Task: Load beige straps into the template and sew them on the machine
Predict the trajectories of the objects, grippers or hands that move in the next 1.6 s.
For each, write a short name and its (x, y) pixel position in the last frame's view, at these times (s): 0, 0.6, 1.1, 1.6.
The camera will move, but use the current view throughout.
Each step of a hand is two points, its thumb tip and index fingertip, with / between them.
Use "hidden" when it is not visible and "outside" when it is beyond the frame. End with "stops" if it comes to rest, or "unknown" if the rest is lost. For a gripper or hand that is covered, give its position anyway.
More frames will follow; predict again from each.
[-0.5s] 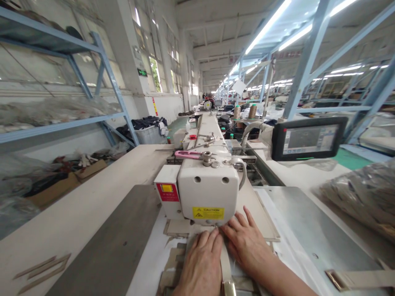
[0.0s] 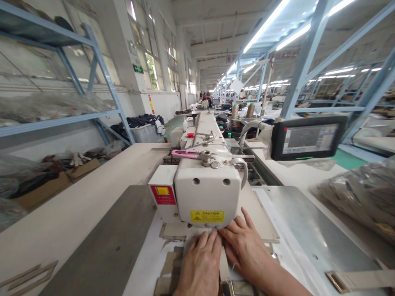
beige strap with metal buckle: (224, 268) (225, 268) (223, 269) (216, 281)
left hand: (215, 253)/(222, 235) (211, 255)/(220, 237) (210, 256)/(220, 244) (206, 263)/(217, 247)
right hand: (228, 245)/(215, 236) (222, 223)/(215, 224) (230, 247)/(218, 241) (226, 247)/(215, 243)

